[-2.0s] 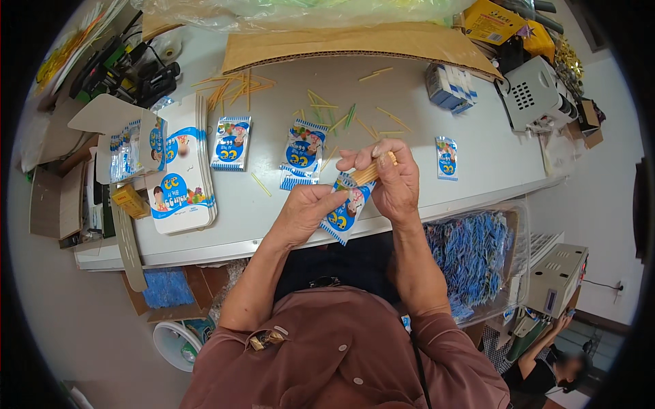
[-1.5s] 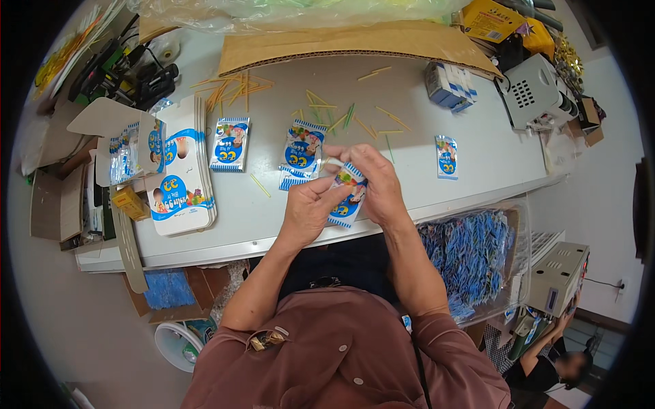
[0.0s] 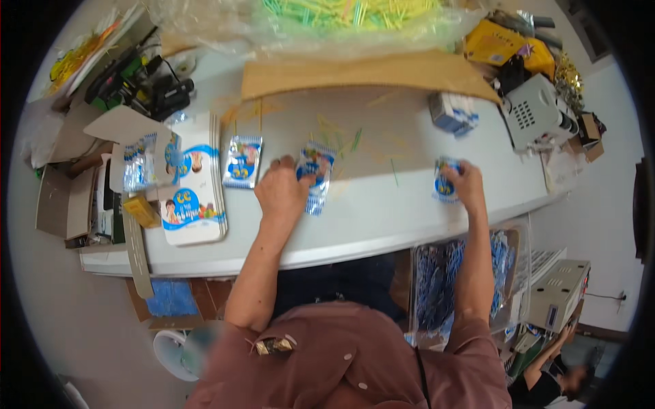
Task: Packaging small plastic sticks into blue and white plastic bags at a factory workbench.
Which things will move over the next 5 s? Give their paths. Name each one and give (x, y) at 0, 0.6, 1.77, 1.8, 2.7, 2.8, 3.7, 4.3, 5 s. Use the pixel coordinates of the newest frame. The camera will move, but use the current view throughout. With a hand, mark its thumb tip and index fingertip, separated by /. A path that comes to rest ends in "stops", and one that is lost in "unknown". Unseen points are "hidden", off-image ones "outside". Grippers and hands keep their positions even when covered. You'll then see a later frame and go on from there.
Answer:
blue and white plastic bag: (315, 170) (299, 165) (272, 163) (276, 164) (394, 223) (391, 215) (325, 145) (338, 184) (346, 220)
bunch of orange and green plastic sticks: hidden hidden outside outside (350, 259) (352, 249) (389, 189) (392, 192) (394, 196)
left hand: (309, 178)/(290, 171) (292, 177)/(291, 172) (300, 176)/(302, 167) (299, 179)/(301, 171) (380, 217)/(383, 219) (378, 213)/(379, 215) (316, 151)/(321, 146) (331, 180)/(334, 178) (338, 213)/(341, 210)
right hand: (444, 167)/(449, 169) outside outside outside (350, 230)/(337, 244) (352, 220)/(337, 234) (378, 183)/(373, 182) (396, 180)/(388, 179) (412, 182)/(403, 177)

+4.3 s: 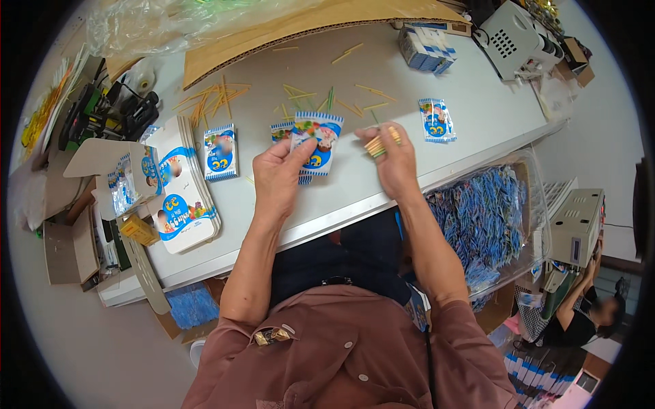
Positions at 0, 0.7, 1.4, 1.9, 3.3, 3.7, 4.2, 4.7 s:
blue and white plastic bag: (315, 143) (333, 177) (328, 187) (342, 195) (291, 195) (304, 200) (322, 203) (319, 191)
bunch of orange and green plastic sticks: (382, 142) (381, 143) (377, 149) (369, 156) hidden hidden hidden hidden
a few orange plastic sticks: (323, 147) (323, 147) (323, 147) (323, 147) (318, 149) (343, 132) (329, 169) hidden
left hand: (310, 142)/(315, 140) (326, 175)/(330, 171) (318, 184)/(323, 182) (332, 193)/(339, 183) (282, 188)/(290, 181) (291, 193)/(301, 191) (312, 197)/(318, 189) (317, 186)/(320, 179)
right hand: (383, 128)/(375, 129) (396, 124)/(385, 120) (391, 131)/(379, 127) (384, 135)/(369, 131) (335, 145)/(329, 144) (347, 135)/(344, 125) (338, 164)/(335, 148) (354, 172)/(347, 158)

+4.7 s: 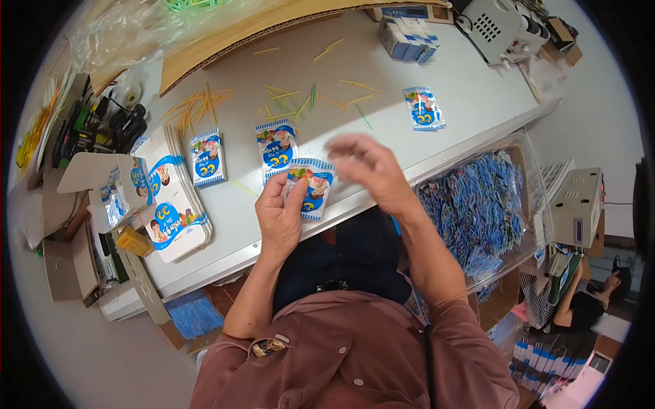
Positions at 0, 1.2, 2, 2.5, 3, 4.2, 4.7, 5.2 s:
blue and white plastic bag: (308, 188) (417, 107) stops
blue and white plastic bag: (277, 145) (267, 153) (265, 157) (257, 147) (244, 120) (262, 120) (257, 130) (301, 161)
bunch of orange plastic sticks: hidden hidden hidden outside (308, 103) (341, 128) (333, 140) (358, 115)
left hand: (304, 183)/(307, 175) (264, 156)/(265, 154) (267, 160)/(268, 159) (255, 159)/(256, 158) (239, 134)/(255, 112) (260, 124)/(264, 119) (253, 123)/(258, 120) (294, 154)/(301, 155)
right hand: (339, 164)/(332, 152) outside outside outside (301, 120)/(317, 149) (329, 129)/(328, 126) (325, 139)/(322, 132) (371, 89)/(355, 92)

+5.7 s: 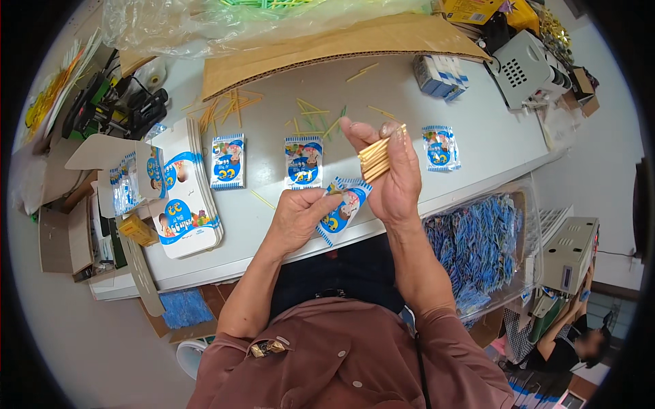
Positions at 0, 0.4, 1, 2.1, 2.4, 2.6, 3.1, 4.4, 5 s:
blue and white plastic bag: (342, 210) (345, 215) (342, 208) (328, 193) (326, 195) (311, 190) (358, 192) (438, 149) (438, 149)
bunch of orange plastic sticks: (380, 156) (382, 158) (363, 170) (335, 169) (327, 170) (309, 164) (361, 188) hidden hidden
single orange plastic stick: hidden hidden hidden hidden (357, 157) (359, 127) (364, 121) hidden hidden
left hand: (337, 197)/(344, 203) (341, 202)/(347, 212) (339, 199)/(345, 201) (333, 188)/(334, 178) (331, 189)/(329, 180) (319, 185)/(317, 177) (351, 197)/(345, 176) (279, 138)/(263, 139) (268, 152)/(268, 147)
right hand: (403, 133)/(383, 134) (405, 138)/(384, 137) (374, 155)/(361, 159) (349, 172)/(341, 167) (369, 137)/(358, 136) (358, 109)/(359, 107) (373, 194)/(368, 185) (391, 252)/(390, 249) (389, 244)/(389, 240)

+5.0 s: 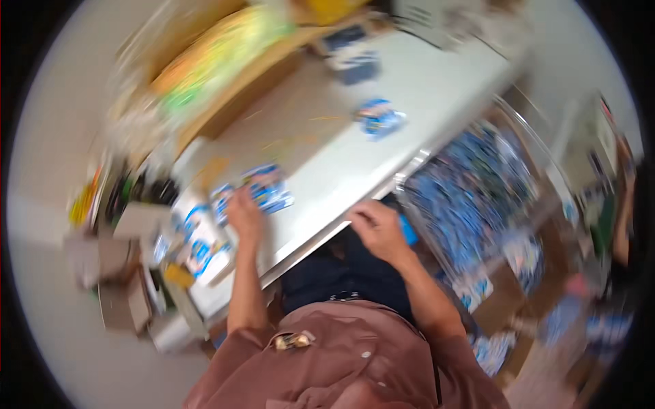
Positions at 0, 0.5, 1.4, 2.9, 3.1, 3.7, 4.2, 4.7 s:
blue and white plastic bag: (264, 186) (227, 198) (234, 204) (218, 156) (239, 161) (230, 159) (252, 147) (223, 164)
blue and white plastic bag: hidden (254, 185) (237, 172) stops
bunch of orange plastic sticks: hidden hidden hidden (285, 177) (289, 180) (299, 186) (302, 183) (305, 138)
left hand: (244, 193)/(244, 190) (253, 207)/(253, 204) (276, 201)/(269, 202) (243, 162)/(249, 159) (264, 168)/(271, 166) (252, 165)/(260, 160) (270, 148)/(279, 151) (241, 172)/(248, 169)
right hand: (350, 217)/(350, 214) (266, 192)/(266, 193) (181, 70)/(172, 67) (272, 171)/(275, 186) (283, 168)/(278, 177) (282, 176)/(278, 183) (284, 169)/(286, 180) (293, 150)/(295, 156)

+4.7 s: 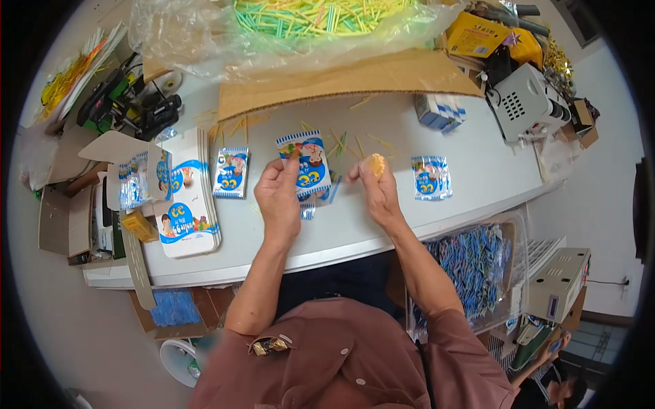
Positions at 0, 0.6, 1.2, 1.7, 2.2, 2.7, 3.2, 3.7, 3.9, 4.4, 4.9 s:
blue and white plastic bag: (305, 163) (307, 188) (331, 206) (337, 212) (341, 222) (346, 228) (345, 203) (341, 186) (337, 186) (338, 193) (326, 197)
bunch of orange plastic sticks: (376, 165) (361, 185) (375, 179) (371, 176) (377, 171) (362, 186) (349, 168) (341, 154) (337, 156) (336, 163) (325, 173)
a few orange plastic sticks: hidden hidden hidden hidden hidden hidden hidden hidden hidden (368, 142) (344, 132)
left hand: (293, 159)/(300, 158) (298, 180)/(304, 178) (328, 197)/(332, 199) (333, 202)/(339, 205) (335, 213)/(341, 217) (342, 216)/(350, 223) (349, 190)/(352, 189) (343, 174)/(344, 171) (339, 175)/(340, 170) (339, 183)/(339, 176) (329, 191)/(327, 179)
right hand: (357, 168)/(352, 173) (350, 185)/(348, 181) (391, 157)/(379, 160) (391, 154)/(377, 158) (400, 148)/(384, 151) (383, 164)/(366, 168) (353, 158)/(337, 158) (359, 153)/(349, 148) (354, 158)/(345, 156) (375, 127)/(366, 125) (361, 166)/(358, 156)

